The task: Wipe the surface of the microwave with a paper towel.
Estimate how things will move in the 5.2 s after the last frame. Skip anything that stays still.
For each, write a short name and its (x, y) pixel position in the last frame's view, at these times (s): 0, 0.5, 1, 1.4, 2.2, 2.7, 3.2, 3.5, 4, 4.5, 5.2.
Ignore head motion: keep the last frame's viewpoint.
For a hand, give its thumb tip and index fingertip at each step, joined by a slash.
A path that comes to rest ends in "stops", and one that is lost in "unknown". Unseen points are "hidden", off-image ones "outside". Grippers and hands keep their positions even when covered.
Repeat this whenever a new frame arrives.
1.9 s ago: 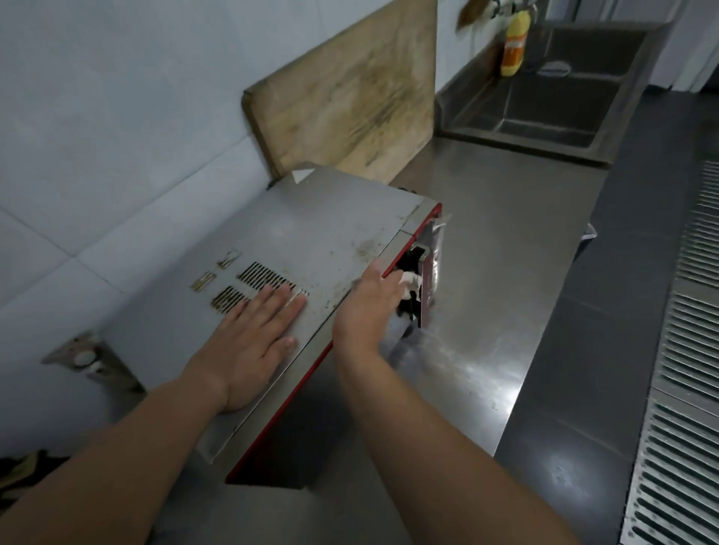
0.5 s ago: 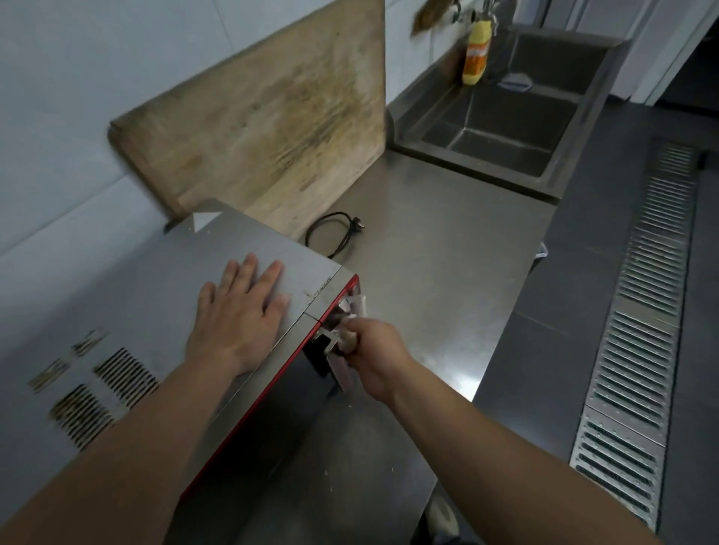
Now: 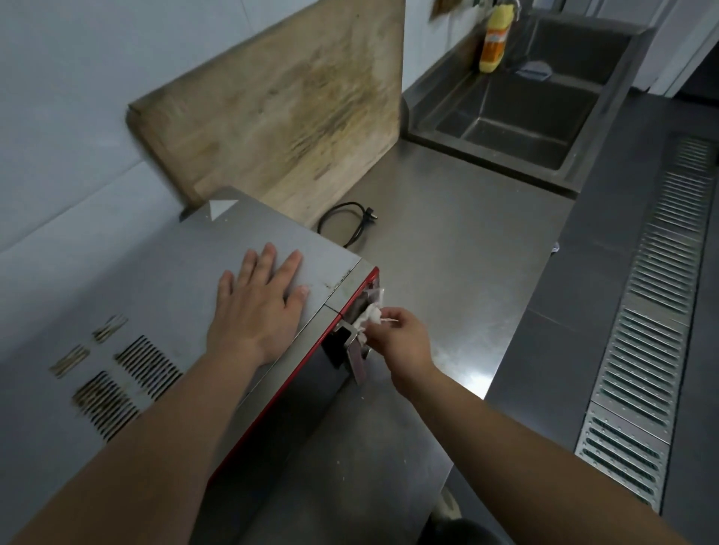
crumpled white paper towel: (370, 317) (369, 300) (383, 332) (371, 315) (380, 332) (384, 260) (274, 238) (232, 218) (214, 209) (240, 263) (304, 285)
left hand: (299, 282)/(293, 246) (300, 283)/(292, 247) (300, 283)/(293, 245) (300, 283)/(293, 246) (298, 284)/(292, 247) (297, 280)/(290, 246) (261, 275)/(242, 248) (259, 280)/(242, 250) (256, 273)/(235, 246) (244, 274)/(211, 257) (243, 269)/(208, 257)
right hand: (364, 329)/(373, 322) (361, 313)/(373, 298) (373, 339)/(381, 331) (361, 322)/(367, 309) (381, 331)/(381, 327) (379, 274)/(380, 254) (257, 233)/(252, 218) (209, 223)/(203, 207) (204, 202)/(199, 193) (267, 239)/(252, 236) (339, 271)/(324, 266)

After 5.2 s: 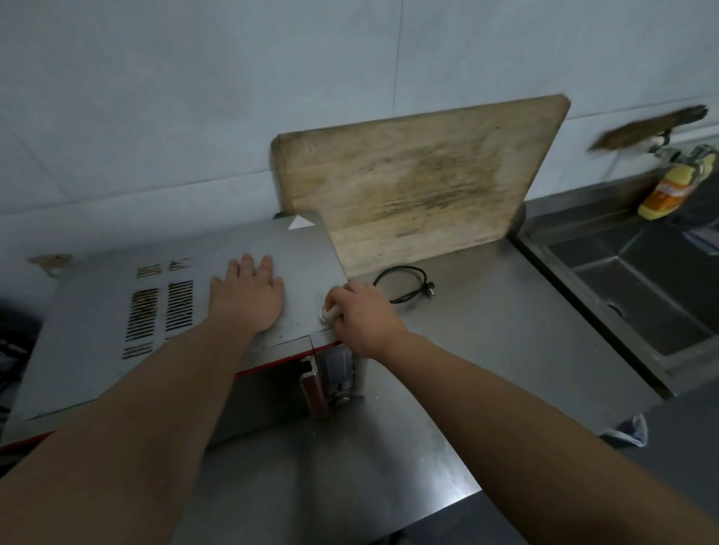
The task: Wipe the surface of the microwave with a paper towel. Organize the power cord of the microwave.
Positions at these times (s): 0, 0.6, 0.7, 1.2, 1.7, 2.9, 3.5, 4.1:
crumpled white paper towel: (329, 314) (329, 316) (332, 321) (462, 344) (597, 381) (627, 352) (627, 352) hidden
left hand: (277, 275)/(265, 254) (285, 291)/(279, 292) (300, 282)/(290, 281) (438, 314)/(423, 312) (520, 325)/(508, 319) (704, 288)/(690, 286) (628, 283)/(614, 280) (485, 317)/(470, 312)
right hand: (336, 318)/(329, 307) (341, 322)/(336, 310) (353, 329)/(346, 317) (517, 340)/(520, 343) (630, 363)/(657, 376) (718, 320)/(716, 324) (697, 305)/(692, 305) (566, 315)/(567, 310)

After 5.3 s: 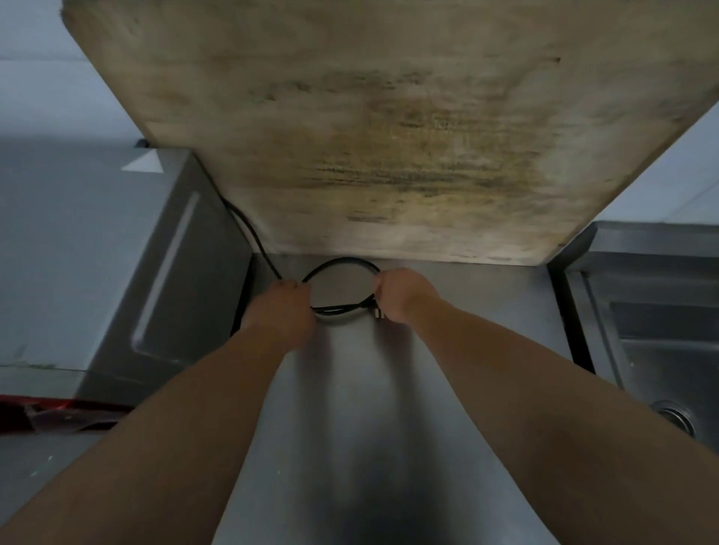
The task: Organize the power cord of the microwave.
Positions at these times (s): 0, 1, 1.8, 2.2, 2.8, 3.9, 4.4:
black power cord with plug: (335, 287) (335, 289) (345, 296) (308, 316) (301, 310) (374, 302) (373, 304)
left hand: (302, 306)/(303, 291) (336, 297)/(326, 300) (318, 299)/(319, 299) (278, 385)/(274, 381) (274, 362)/(275, 338) (336, 316)/(340, 299) (346, 295)/(347, 285)
right hand: (383, 296)/(382, 290) (380, 283)/(383, 277) (419, 245)/(413, 256) (329, 359)/(328, 341) (345, 336)/(345, 326) (428, 300)/(435, 296) (391, 309)/(397, 309)

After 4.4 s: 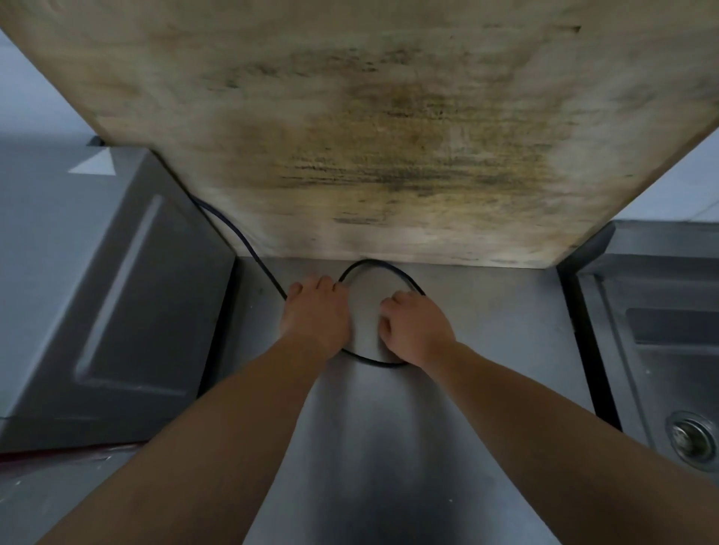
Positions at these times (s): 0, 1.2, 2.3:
black power cord with plug: (368, 309) (328, 315) (318, 333)
left hand: (332, 306)/(335, 294) (335, 322)/(329, 331) (295, 332)/(298, 304)
right hand: (383, 320)/(391, 319) (335, 296)/(331, 299) (285, 278)/(284, 266)

